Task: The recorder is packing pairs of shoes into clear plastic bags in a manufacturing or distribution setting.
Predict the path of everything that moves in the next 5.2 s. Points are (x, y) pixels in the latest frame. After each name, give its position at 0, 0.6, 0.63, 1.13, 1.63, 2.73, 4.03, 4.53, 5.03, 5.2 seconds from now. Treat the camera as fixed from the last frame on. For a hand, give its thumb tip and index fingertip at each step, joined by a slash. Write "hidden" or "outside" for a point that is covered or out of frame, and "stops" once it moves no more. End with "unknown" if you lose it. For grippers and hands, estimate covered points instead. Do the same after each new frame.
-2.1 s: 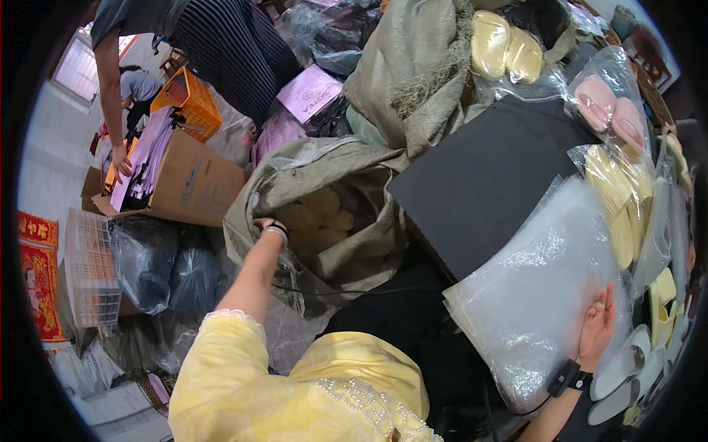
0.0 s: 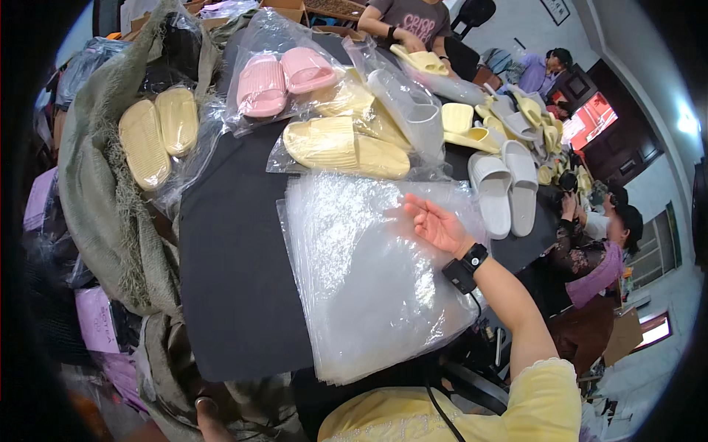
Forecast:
green woven sack with taped rim: (216, 398) (227, 406) (227, 407) (257, 412) stops
large frayed green woven sack: (116, 188) (116, 188) (116, 188) (116, 188) (116, 188) (116, 188) (124, 123) (124, 165) (121, 169) (120, 153)
bagged yellow and gray slippers bunch: hidden (223, 409) (221, 407) (118, 378) (451, 52) (444, 147) stops
bagged pair of yellow slippers: (159, 135) (159, 135) (159, 135) (159, 135) hidden (120, 151) (472, 122) stops
left hand: (227, 372)/(217, 364) (206, 400)/(193, 393) (204, 402)/(190, 394) unknown
right hand: (427, 202)/(404, 197) (425, 202)/(404, 194) (425, 201)/(404, 193) (417, 198)/(397, 192) (414, 201)/(396, 198) (398, 210)/(379, 210) (416, 206)/(398, 205) stops

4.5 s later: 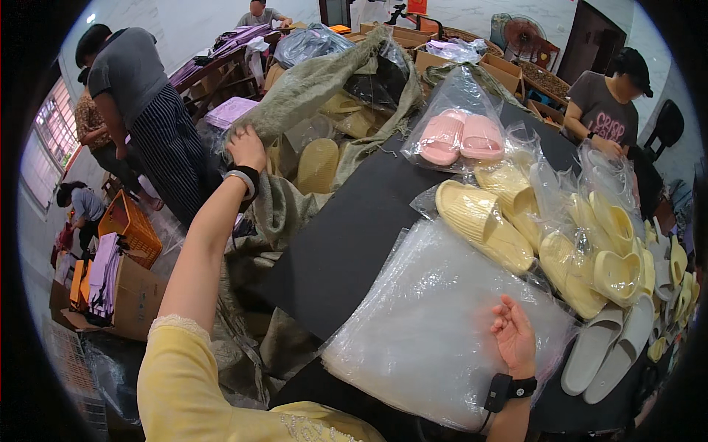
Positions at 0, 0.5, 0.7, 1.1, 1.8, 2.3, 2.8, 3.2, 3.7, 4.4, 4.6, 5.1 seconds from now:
large frayed green woven sack: (315, 138) (314, 139) (315, 129) (318, 122) (329, 119) stops
bagged pair of gray slippers: (308, 133) (308, 133) (308, 133) (308, 133) (303, 127) (327, 84) (520, 96) stops
bagged pair of yellow slippers: hidden (282, 159) (282, 159) (282, 159) (282, 159) (282, 159) (282, 159) (282, 159) (282, 159) (274, 127) (358, 80) (522, 116)
left hand: (253, 143)/(245, 126) (232, 205)/(225, 204) (255, 159)/(256, 148) (286, 138)/(286, 131) (299, 144)/(305, 140) (318, 121)/(325, 97) (497, 169)/(513, 152) (425, 152)/(434, 143) (295, 174)/(265, 171) (252, 112)/(248, 120) (302, 46)/(310, 49) (510, 122)/(508, 126)
right hand: (517, 307)/(504, 297) (514, 306)/(502, 296) (518, 308)/(506, 298) (516, 311)/(504, 302) (515, 323)/(503, 313) (511, 312)/(499, 303) (505, 308)/(493, 299) (512, 307)/(499, 300) (515, 305)/(502, 298) (513, 304)/(499, 297) (512, 307)/(499, 298) (506, 305)/(492, 297)

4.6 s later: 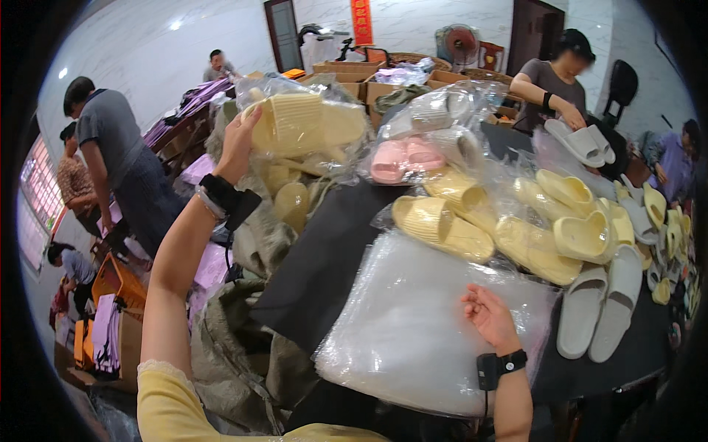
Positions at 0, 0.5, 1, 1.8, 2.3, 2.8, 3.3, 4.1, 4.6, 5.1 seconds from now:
large frayed green woven sack: (277, 199) (277, 199) (277, 199) (295, 153) (290, 170) stops
bagged pair of yellow slippers: (304, 127) (455, 123) (475, 145) stops
bagged pair of black slippers: (328, 123) (328, 123) (328, 123) (328, 123) (320, 122) (319, 125) (322, 119) (254, 118) (479, 115) (538, 140)
left hand: (257, 106)/(264, 107) (446, 132)/(447, 135) (446, 178)/(435, 191) (343, 101)/(312, 97) (302, 126)/(300, 131) (301, 132)/(302, 133) (297, 132)/(299, 134) (216, 53)/(222, 53) (492, 164)/(497, 158) (441, 201)/(452, 180)
right hand: (484, 292)/(471, 288) (477, 292)/(464, 288) (480, 294)/(467, 290) (488, 310)/(474, 309) (499, 317)/(482, 315) (497, 318)/(482, 317) (493, 312)/(477, 310) (480, 293)/(468, 288) (470, 291)/(458, 288) (472, 292)/(459, 288)

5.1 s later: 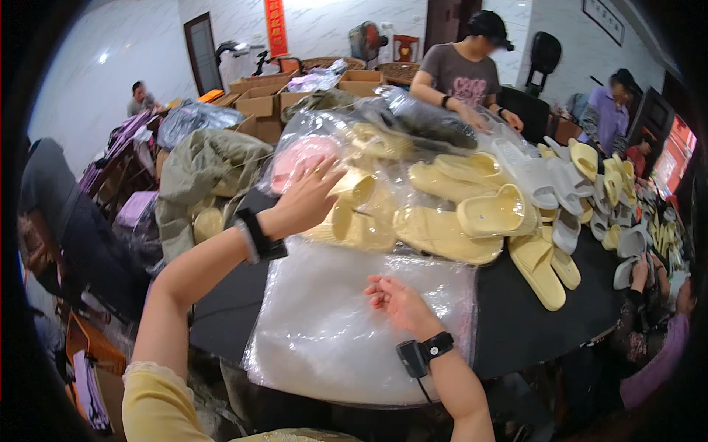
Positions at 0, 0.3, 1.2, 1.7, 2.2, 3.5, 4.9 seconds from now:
green woven sack with taped rim: (216, 398) (216, 398) (229, 389) (220, 398) (215, 392) (227, 395) (227, 395)
bagged pair of yellow slippers: hidden hidden hidden hidden (258, 406) (275, 413) (210, 387)
left hand: (331, 200)/(339, 177) (188, 312)/(182, 299) (230, 421)/(224, 416) (256, 433)/(244, 426) (289, 417)/(287, 417) (275, 420)/(262, 418) (198, 416)/(200, 418)
right hand: (384, 283)/(371, 281) (392, 277)/(381, 276) (425, 266)/(410, 259) (431, 263)/(416, 255) (446, 286)/(436, 267) (333, 426)/(332, 426) (333, 420)/(330, 422)

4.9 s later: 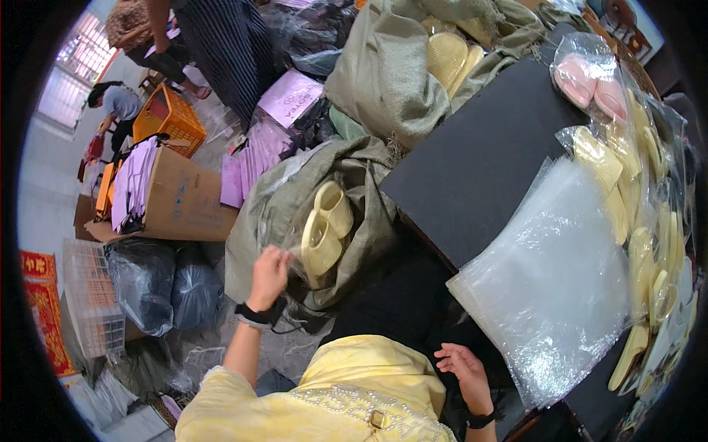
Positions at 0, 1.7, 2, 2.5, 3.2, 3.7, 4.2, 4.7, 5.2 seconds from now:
green woven sack with taped rim: (310, 227) (310, 227) (310, 227) (318, 227) (316, 228) (319, 228) (319, 228) (319, 228) (318, 245)
bagged pair of yellow slippers: (325, 230) (614, 300) stops
left hand: (284, 257)/(285, 259) (530, 148)/(515, 136) (278, 230)/(235, 225) (274, 247)/(232, 246) (288, 229)/(273, 218) (400, 278)/(406, 265) (242, 329)/(240, 319) (291, 260)/(254, 250) (264, 282)/(254, 278)
right hand: (454, 353)/(443, 347) (488, 385)/(478, 368) (440, 360)/(426, 346) (398, 392)/(376, 352) outside unknown

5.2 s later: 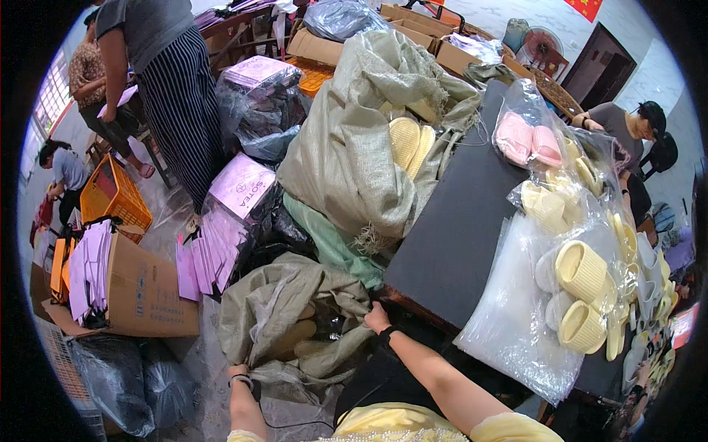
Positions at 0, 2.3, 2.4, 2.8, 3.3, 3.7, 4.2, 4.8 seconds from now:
green woven sack with taped rim: (297, 326) (454, 72) (483, 86) (477, 87) stops
bagged pair of yellow slippers: (584, 298) (584, 298) (584, 298) (584, 298) (584, 298) (584, 298) (556, 288) (622, 226)
left hand: (244, 368)/(231, 365) (319, 58)/(320, 65) (344, 67)/(353, 66) (508, 219)/(526, 192) (516, 343)/(525, 313) (518, 356)/(531, 328) (511, 359)/(520, 342) (515, 358)/(528, 337)
right hand: (365, 311)/(373, 302) (453, 119)/(470, 127) (470, 141)/(470, 149) (642, 282)/(644, 253) (589, 342)/(608, 316) (583, 322)/(593, 295) (560, 301)/(557, 286) (629, 241)/(632, 227)

